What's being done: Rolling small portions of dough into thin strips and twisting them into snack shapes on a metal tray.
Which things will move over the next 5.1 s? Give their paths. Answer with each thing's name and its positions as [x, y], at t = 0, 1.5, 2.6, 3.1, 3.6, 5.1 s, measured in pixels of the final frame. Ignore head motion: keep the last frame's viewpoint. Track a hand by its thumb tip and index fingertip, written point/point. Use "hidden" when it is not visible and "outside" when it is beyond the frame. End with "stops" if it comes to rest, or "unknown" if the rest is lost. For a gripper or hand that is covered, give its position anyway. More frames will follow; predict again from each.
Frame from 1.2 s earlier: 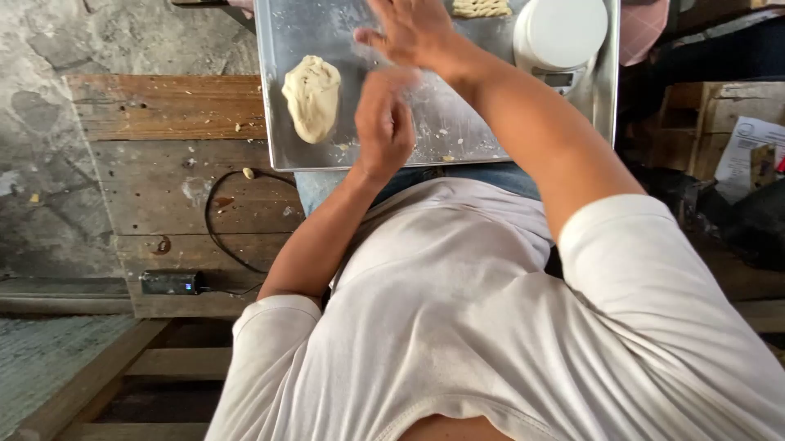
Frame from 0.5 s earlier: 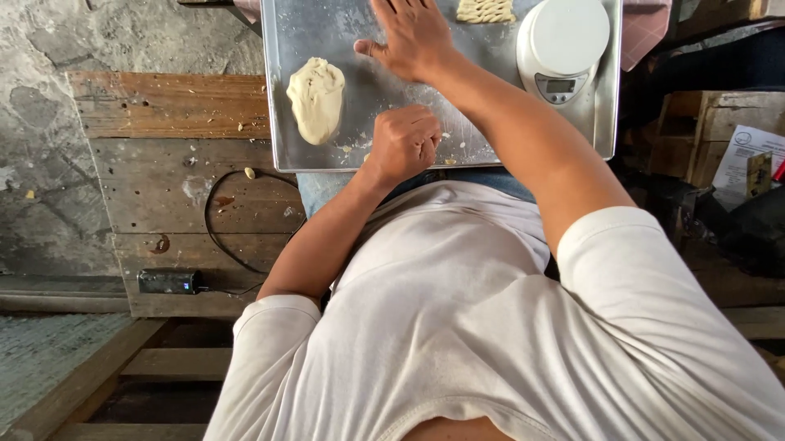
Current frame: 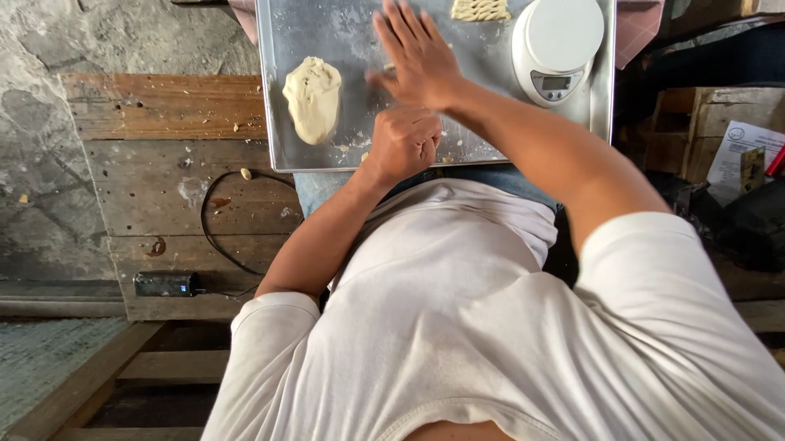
thin dough strip: hidden [411, 43] [408, 51] [410, 48] [420, 68] [421, 76]
left hand: [412, 135]/[423, 144] [394, 85]/[392, 47] [402, 94]/[397, 53] [407, 92]/[399, 51] [414, 105]/[409, 61] [409, 108]/[397, 68]
right hand: [365, 78]/[377, 13] outside/[436, 21] [414, 88]/[417, 44] [414, 93]/[422, 43] [427, 99]/[430, 50] [433, 107]/[445, 63]

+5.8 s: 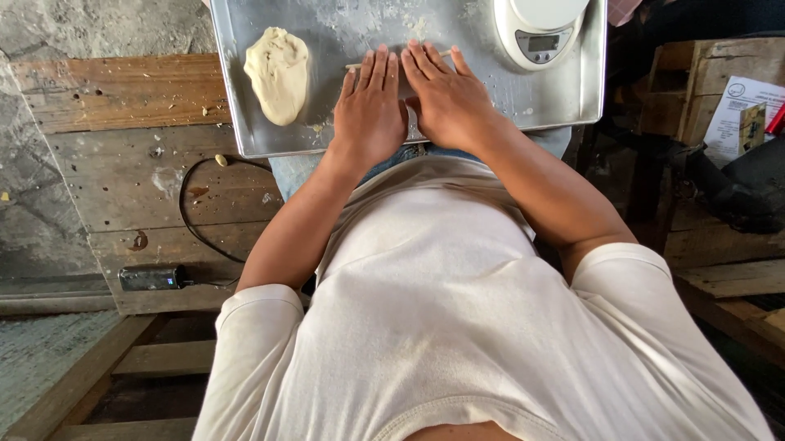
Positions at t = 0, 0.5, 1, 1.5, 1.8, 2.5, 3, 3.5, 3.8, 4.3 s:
thin dough strip: [400, 61] [402, 57] [404, 58] [404, 61] [406, 60] [407, 67] [405, 61] [405, 60] [409, 70] [413, 71]
left hand: [405, 100]/[393, 55] [401, 90]/[390, 47] [402, 91]/[386, 50] [395, 97]/[379, 58] [392, 95]/[374, 55] [386, 103]/[366, 63] [388, 98]/[364, 60] [385, 94]/[363, 54] [385, 107]/[364, 66] [354, 89]/[351, 65]
right hand: [409, 96]/[406, 52] [408, 87]/[412, 43] [409, 90]/[419, 44] [416, 99]/[428, 49] [418, 96]/[433, 45] [432, 106]/[446, 55] [426, 99]/[445, 53] [429, 92]/[445, 46] [437, 101]/[451, 63] [467, 71]/[465, 43]

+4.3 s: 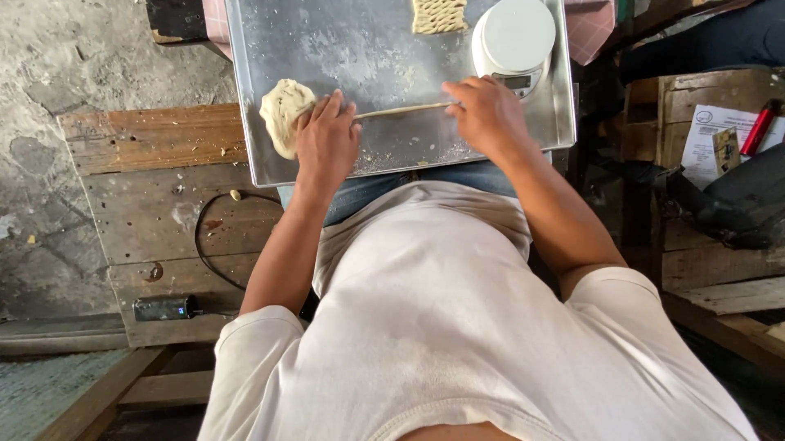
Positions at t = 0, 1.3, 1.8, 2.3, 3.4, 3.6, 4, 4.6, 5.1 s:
thin dough strip: [404, 109] [406, 120] [413, 125] [410, 131] stops
left hand: [353, 127]/[350, 107] [395, 124]/[403, 109] [393, 108]/[399, 111] [391, 134]/[389, 135] [389, 125]/[387, 130] [389, 131]/[389, 112] [385, 135]/[388, 136] [383, 140]/[388, 139] [379, 134]/[384, 132]
right hand: [450, 107]/[446, 85] [397, 143]/[411, 135] [436, 133]/[427, 131] [431, 123]/[429, 133] [427, 115]/[454, 143] [424, 115]/[455, 140] [440, 130]/[436, 131] [436, 125]/[431, 127] [441, 124]/[432, 124]

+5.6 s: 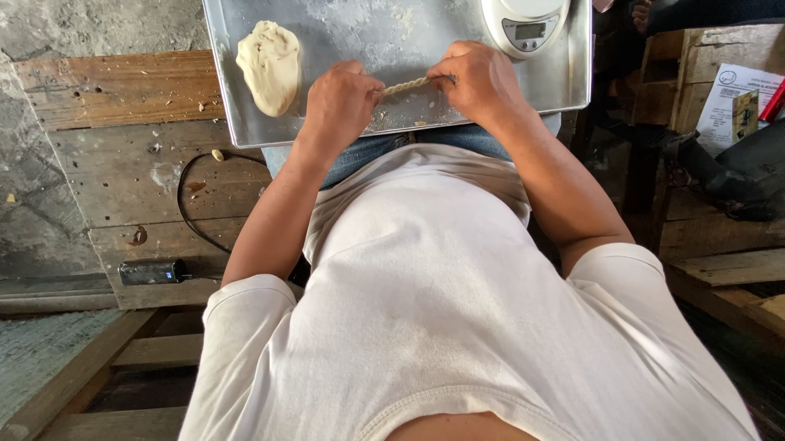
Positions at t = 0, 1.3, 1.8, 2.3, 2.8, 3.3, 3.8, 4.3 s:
thin dough strip: [405, 86] hidden hidden hidden outside hidden hidden hidden

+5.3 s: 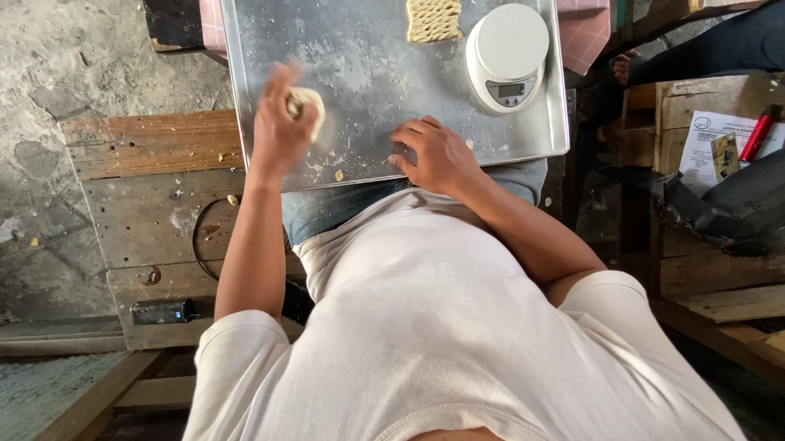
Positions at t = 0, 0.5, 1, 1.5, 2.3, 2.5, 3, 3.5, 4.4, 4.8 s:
left hand: [305, 102]/[281, 68] [328, 101]/[313, 100] [293, 80]/[293, 96] [318, 86]/[308, 93] [346, 134]/[308, 83] [326, 118]/[307, 89] [327, 122]/[295, 103] [316, 125]/[301, 107] [299, 109]/[291, 107] [328, 110]/[255, 66]
right hand: [391, 159]/[393, 139] [391, 159]/[392, 139] [390, 158]/[392, 141] [390, 159]/[392, 139] [391, 157]/[392, 139] [391, 158]/[393, 138] [390, 159]/[389, 138] [322, 120]/[322, 125] [389, 129]/[390, 127] [391, 124]/[390, 121]

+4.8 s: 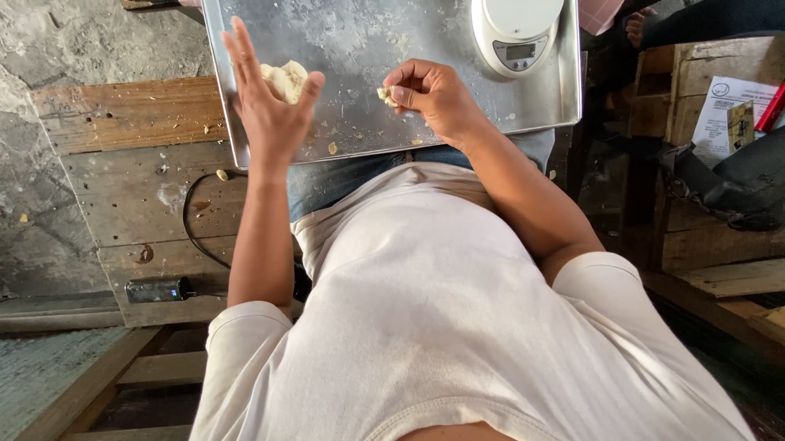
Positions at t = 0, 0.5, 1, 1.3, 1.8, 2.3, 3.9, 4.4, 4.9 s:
small dough piece: [388, 96] [386, 87] [387, 86] [388, 86] [391, 88] [394, 94] [518, 13] [518, 13] hidden
left hand: [319, 76]/[235, 25] [392, 95]/[384, 69] [386, 97]/[381, 63] [388, 94]/[387, 80] [385, 90]/[388, 83] [335, 76]/[335, 70] [282, 71]/[289, 51] [283, 67]/[286, 49] [316, 68]/[312, 52]

